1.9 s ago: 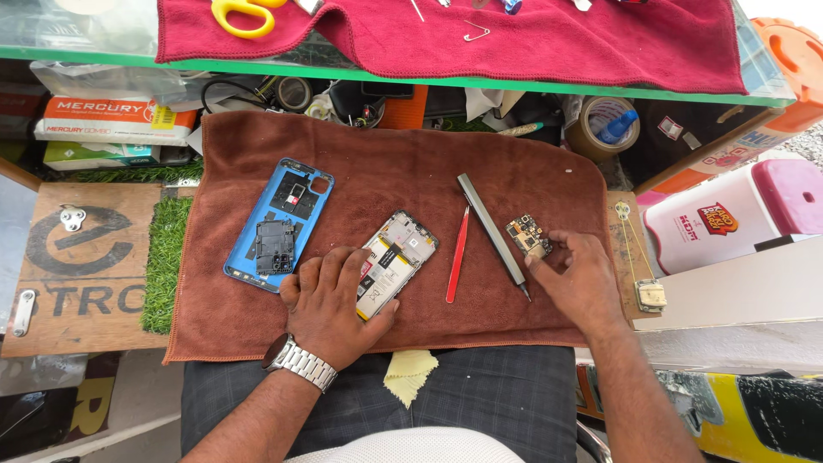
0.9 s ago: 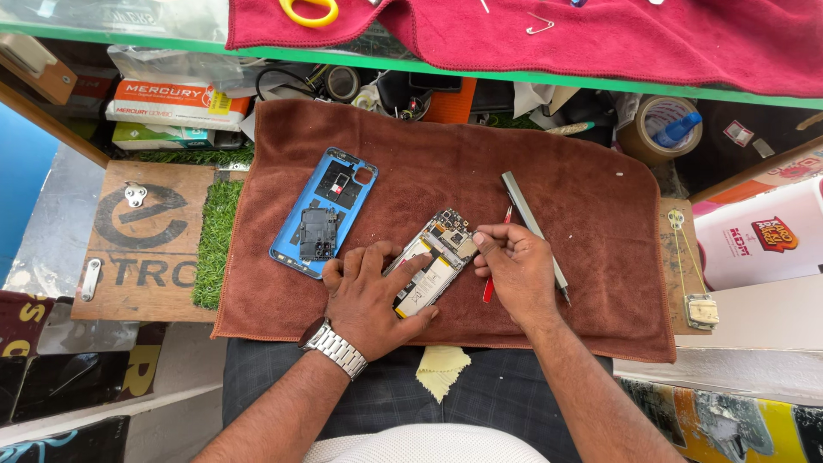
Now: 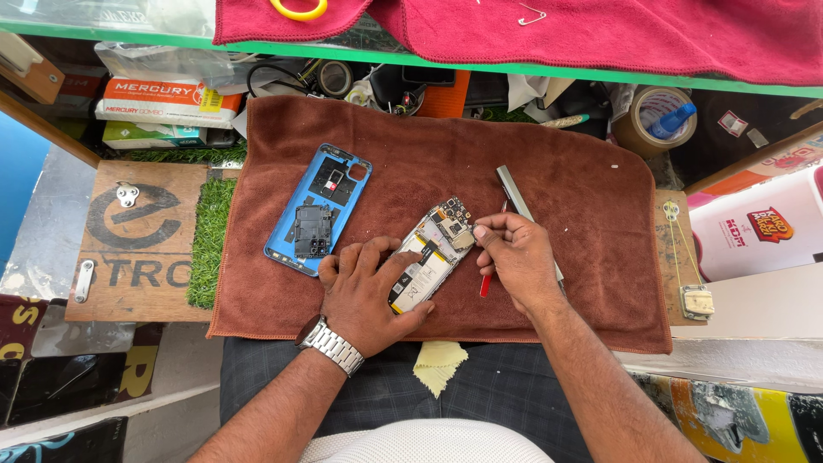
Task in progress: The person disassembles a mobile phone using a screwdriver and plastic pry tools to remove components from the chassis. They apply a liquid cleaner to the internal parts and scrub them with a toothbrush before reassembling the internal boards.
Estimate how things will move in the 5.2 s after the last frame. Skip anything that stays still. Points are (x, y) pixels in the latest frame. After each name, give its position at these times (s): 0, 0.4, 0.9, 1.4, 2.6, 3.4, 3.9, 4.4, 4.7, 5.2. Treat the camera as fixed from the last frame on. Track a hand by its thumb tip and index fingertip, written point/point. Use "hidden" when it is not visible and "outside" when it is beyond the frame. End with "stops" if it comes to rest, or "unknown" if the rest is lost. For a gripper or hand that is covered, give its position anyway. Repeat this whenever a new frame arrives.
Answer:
red tweezers: (492, 253) (492, 253) (492, 253) (492, 253) (496, 243) (505, 261) (551, 274) (549, 275) (546, 277) (542, 277)
left hand: (429, 311)/(416, 257) (429, 312)/(415, 261) (427, 313)/(409, 263) (427, 313)/(403, 265) (428, 306)/(414, 247) (423, 310)/(427, 245) (423, 308)/(427, 247) (425, 308)/(430, 247) stops
right hand: (479, 232)/(475, 228) (480, 234)/(476, 231) (477, 237)/(472, 237) (472, 237)/(467, 233) (483, 268)/(491, 257) (515, 246)/(511, 232) (518, 243)/(521, 247) (511, 247)/(517, 248) (508, 248)/(514, 246) (504, 250)/(509, 248)

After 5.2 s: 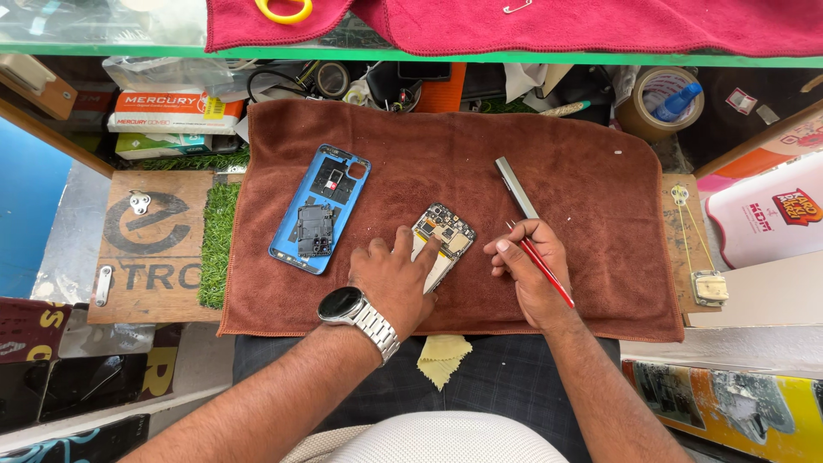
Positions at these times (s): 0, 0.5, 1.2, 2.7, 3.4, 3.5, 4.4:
small phone circuit board: (447, 229) (447, 229) (447, 229) (445, 209) (445, 215) stops
open phone chassis with battery: (428, 258) (428, 258) (423, 267) (447, 256) (446, 263) stops
red tweezers: (543, 266) (538, 268) (525, 272) (512, 270) (493, 267) stops
left hand: (426, 303)/(432, 237) (428, 303)/(415, 225) (438, 239)/(419, 211) (438, 234)/(442, 218) (435, 234)/(443, 225) stops
right hand: (504, 241)/(508, 239) (499, 244)/(505, 241) (491, 251)/(496, 249) (464, 248)/(460, 236) (451, 244)/(458, 243) (451, 245)/(459, 243) (449, 251)/(458, 246)

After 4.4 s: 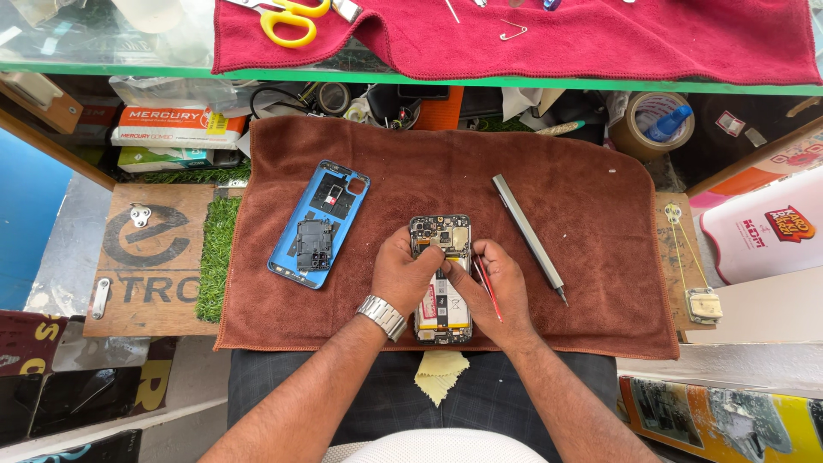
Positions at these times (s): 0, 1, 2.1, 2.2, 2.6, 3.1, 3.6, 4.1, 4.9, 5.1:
small phone circuit board: (442, 233) (444, 233) (443, 234) (442, 235) (450, 240) (464, 245) (458, 258) stops
open phone chassis with battery: (441, 279) (443, 279) (443, 281) (442, 280) (442, 287) (419, 255) stops
red tweezers: (489, 286) (497, 280) (487, 267) (493, 278) (533, 290) (532, 283) (493, 340) (476, 340) stops
left hand: (437, 250)/(442, 245) (444, 250)/(445, 246) (445, 251)/(445, 245) (446, 250)/(445, 242) (457, 260)/(451, 242) (444, 261)/(459, 227) (427, 291)/(427, 274) (428, 296)/(432, 286) stops
right hand: (446, 266)/(455, 260) (462, 254)/(457, 259) (455, 251)/(453, 260) (459, 253)/(455, 258) (501, 255)/(479, 246) (506, 259)/(513, 248) (472, 312)/(480, 306) (458, 316)/(461, 309) stops

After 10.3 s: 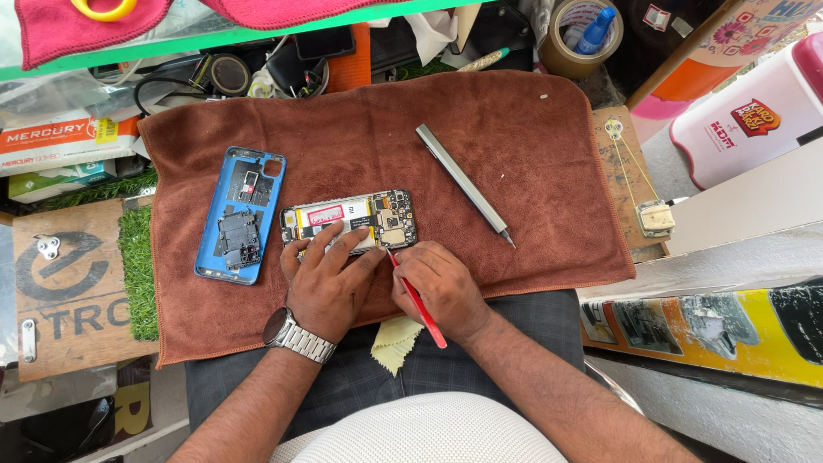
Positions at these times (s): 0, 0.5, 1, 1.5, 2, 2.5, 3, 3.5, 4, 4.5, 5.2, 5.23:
red tweezers: (417, 300) (423, 296) (423, 294) (425, 295) (419, 297) (432, 289) (432, 292) (435, 287) (438, 281) (419, 287) (379, 268) (379, 267)
left hand: (369, 266)/(378, 252) (372, 267)/(381, 252) (372, 267)/(381, 252) (371, 268)/(380, 253) (371, 266)/(380, 251) (370, 270)/(380, 255) (373, 268)/(381, 255) (371, 267)/(381, 255) (371, 264)/(376, 251) (289, 272)/(277, 229) (284, 264)/(276, 230) (284, 263)/(275, 230)
right hand: (396, 275)/(398, 270) (401, 275)/(404, 270) (399, 275)/(402, 271) (398, 275)/(403, 272) (396, 275)/(401, 277) (403, 273)/(406, 270) (403, 274)/(405, 270) (404, 269)/(407, 266) (405, 265)/(407, 257) (376, 279)/(375, 269) (324, 276)/(323, 273) (324, 275)/(323, 272)

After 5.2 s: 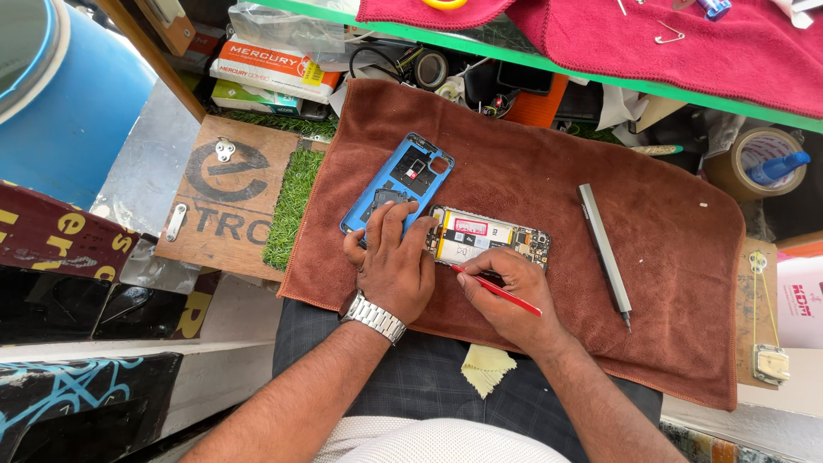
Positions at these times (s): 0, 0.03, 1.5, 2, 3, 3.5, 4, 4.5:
red tweezers: (499, 292) (499, 291) (585, 304) (578, 300) (575, 237) stops
left hand: (422, 253)/(430, 220) (423, 252)/(430, 220) (427, 253)/(433, 223) (507, 322)/(529, 277) (416, 231)/(401, 195) outside outside outside
right hand: (463, 280)/(462, 277) (463, 279)/(463, 276) (548, 288)/(553, 288) (573, 292)/(585, 271) (570, 289)/(578, 282) (564, 291)/(569, 287) (563, 296)/(567, 281) (581, 298)/(588, 292)

